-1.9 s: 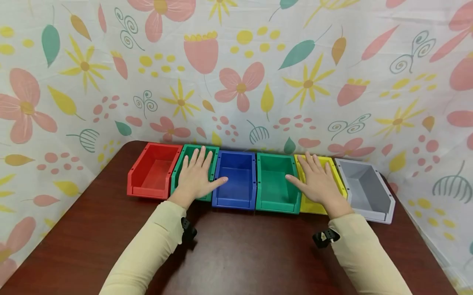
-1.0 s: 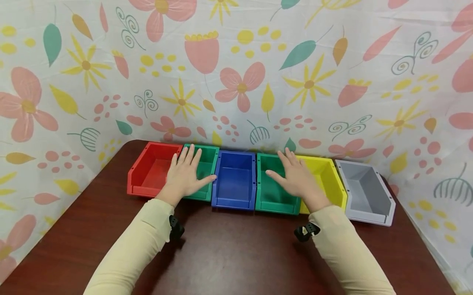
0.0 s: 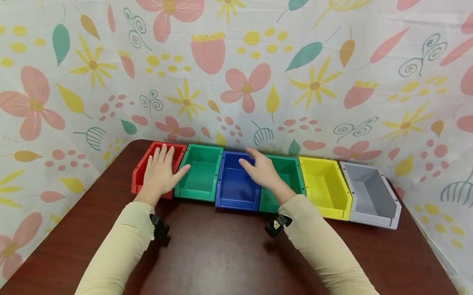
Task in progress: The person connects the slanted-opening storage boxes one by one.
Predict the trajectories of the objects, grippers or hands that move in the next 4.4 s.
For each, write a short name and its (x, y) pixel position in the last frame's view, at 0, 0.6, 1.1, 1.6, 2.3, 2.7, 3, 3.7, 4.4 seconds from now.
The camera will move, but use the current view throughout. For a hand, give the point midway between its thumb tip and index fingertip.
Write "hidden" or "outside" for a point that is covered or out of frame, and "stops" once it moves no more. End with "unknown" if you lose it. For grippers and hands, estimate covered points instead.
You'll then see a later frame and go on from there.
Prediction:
green storage box: (200, 172) (200, 172) (200, 172) (193, 171) (199, 165) (198, 166) (197, 165) (190, 163) (195, 167)
left hand: (189, 156) (159, 157) (146, 160) (145, 160) (144, 161) (144, 160) (144, 159) (144, 159) (147, 161)
right hand: (251, 154) (234, 153) (225, 151) (219, 159) (225, 152) (225, 152) (224, 152) (219, 149) (185, 146)

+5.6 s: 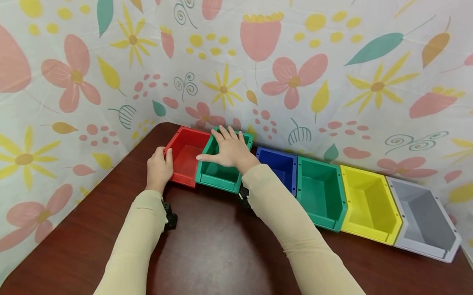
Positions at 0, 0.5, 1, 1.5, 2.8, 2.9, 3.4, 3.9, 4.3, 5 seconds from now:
blue storage box: (277, 170) (277, 170) (277, 170) (277, 170) (277, 170) (277, 170) (277, 170) (277, 170) (277, 170) (269, 176)
left hand: (177, 150) (176, 150) (176, 150) (177, 150) (208, 140) (213, 142) (220, 148) (218, 147) (214, 147) (211, 149)

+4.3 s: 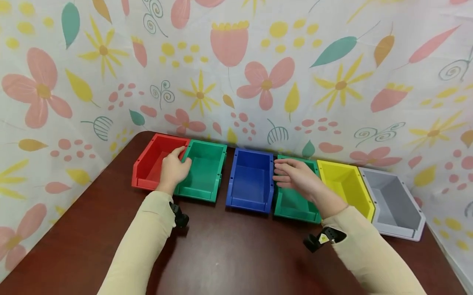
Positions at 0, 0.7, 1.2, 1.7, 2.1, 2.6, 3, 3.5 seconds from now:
blue storage box: (251, 180) (246, 177) (240, 172) (235, 168) (236, 170) (241, 172) hidden hidden
right hand: (283, 164) (275, 168) (274, 162) (271, 156) (269, 155) (238, 153) unknown

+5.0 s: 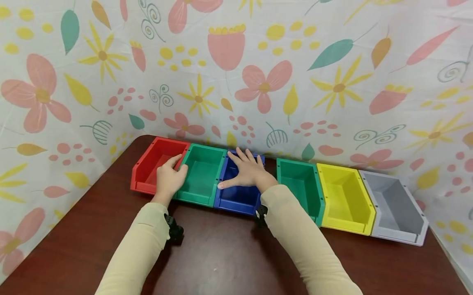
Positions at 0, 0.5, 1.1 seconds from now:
left hand: (190, 158) (191, 159) (225, 161)
right hand: (231, 167) (247, 162) (286, 163)

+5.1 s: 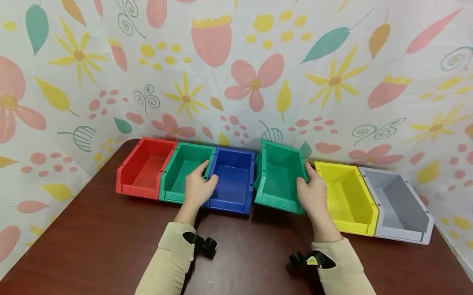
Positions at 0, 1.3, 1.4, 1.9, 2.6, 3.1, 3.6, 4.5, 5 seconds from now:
blue storage box: (231, 180) (229, 179) (229, 180) (230, 181) (231, 180) (231, 180) (232, 180) (224, 179) (217, 176)
green storage box: (281, 176) (276, 177) (275, 178) (277, 181) (275, 184) (274, 187) (277, 187) (266, 186) (266, 186)
right hand: (312, 168) (297, 163) (286, 162) (267, 159) (264, 165) (263, 170) (267, 170) (358, 181) (360, 182)

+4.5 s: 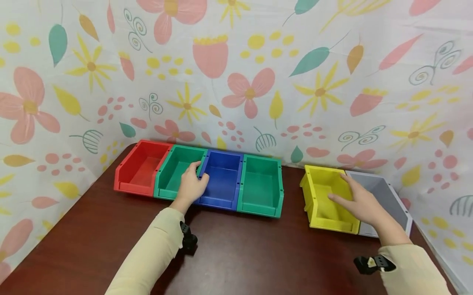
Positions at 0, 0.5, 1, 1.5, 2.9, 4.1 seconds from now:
yellow storage box: (329, 198) (329, 199) (321, 196) (317, 194) (304, 183) (301, 184)
left hand: (211, 166) (212, 166) (249, 169) stops
right hand: (342, 182) (344, 184) (341, 183) (347, 187) (334, 175) (296, 167)

